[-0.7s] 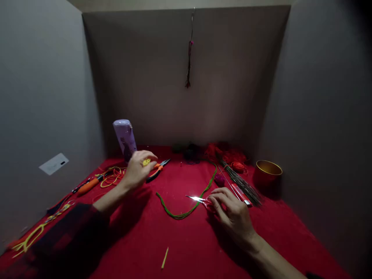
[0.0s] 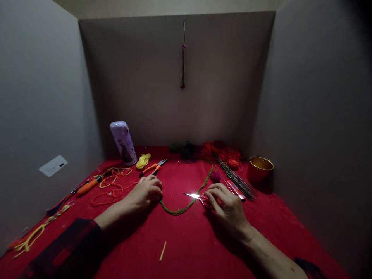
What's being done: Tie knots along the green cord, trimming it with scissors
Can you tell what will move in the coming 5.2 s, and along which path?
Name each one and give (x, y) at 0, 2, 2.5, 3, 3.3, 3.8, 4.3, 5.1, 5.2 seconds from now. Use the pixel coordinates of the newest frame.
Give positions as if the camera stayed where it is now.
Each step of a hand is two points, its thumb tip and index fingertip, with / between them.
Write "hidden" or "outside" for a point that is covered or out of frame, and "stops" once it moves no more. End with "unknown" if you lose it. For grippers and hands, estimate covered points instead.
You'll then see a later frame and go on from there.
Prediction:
green cord: (189, 206) (174, 239) (163, 239) (155, 259) (181, 201) (174, 216) (156, 261) (155, 256) (155, 255)
small red-handled scissors: (199, 198) (186, 197) (186, 197) (186, 197) (186, 197) (186, 197) (186, 197) (194, 196) (195, 195)
left hand: (162, 196)/(163, 200) (188, 206)/(185, 204) (180, 186)/(181, 183) (183, 186)/(181, 178) (191, 202)/(190, 186) (188, 193)/(190, 196) (190, 204)/(184, 213) (183, 199)/(179, 202) (182, 198)/(178, 201)

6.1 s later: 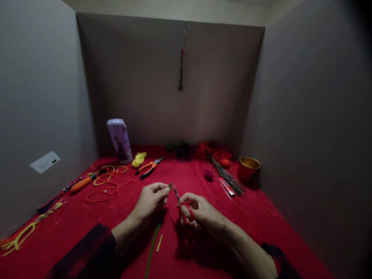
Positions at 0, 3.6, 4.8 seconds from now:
small red-handled scissors: (183, 205) hidden (214, 188)

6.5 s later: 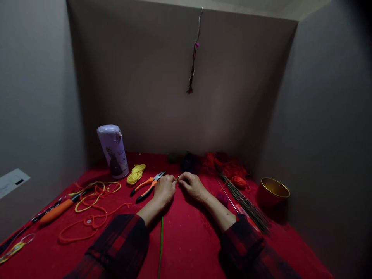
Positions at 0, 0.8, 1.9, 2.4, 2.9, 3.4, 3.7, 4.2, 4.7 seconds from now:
left hand: (175, 181)/(176, 184) (178, 179)/(181, 181) (177, 178)/(179, 179) (178, 179)/(180, 182) (177, 179)/(179, 180) (178, 179)/(180, 181) (176, 177)/(177, 180) (168, 169)/(170, 171) (176, 177)/(182, 177)
right hand: (182, 181)/(179, 183) (183, 181)/(178, 181) (182, 179)/(181, 179) (181, 180)/(182, 179) (181, 179)/(183, 178) stops

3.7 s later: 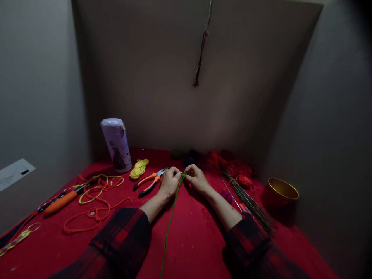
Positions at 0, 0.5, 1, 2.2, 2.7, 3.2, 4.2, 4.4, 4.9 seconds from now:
left hand: (179, 173)/(180, 176) (172, 165)/(173, 167) (179, 173)/(185, 174) (181, 173)/(184, 173) (181, 175)/(184, 175) (180, 176)/(181, 177) stops
right hand: (185, 176)/(186, 171) (184, 175)/(186, 171) (184, 176)/(186, 172) (185, 173)/(183, 173) (186, 174)/(185, 177) stops

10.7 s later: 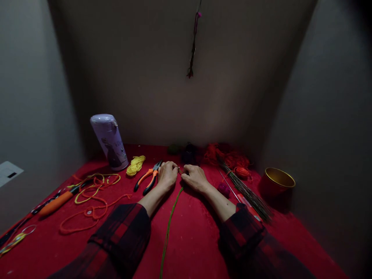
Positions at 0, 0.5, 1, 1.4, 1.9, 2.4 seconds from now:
green cord: (169, 223) (169, 224) (169, 222) (169, 222) (168, 224) (167, 231)

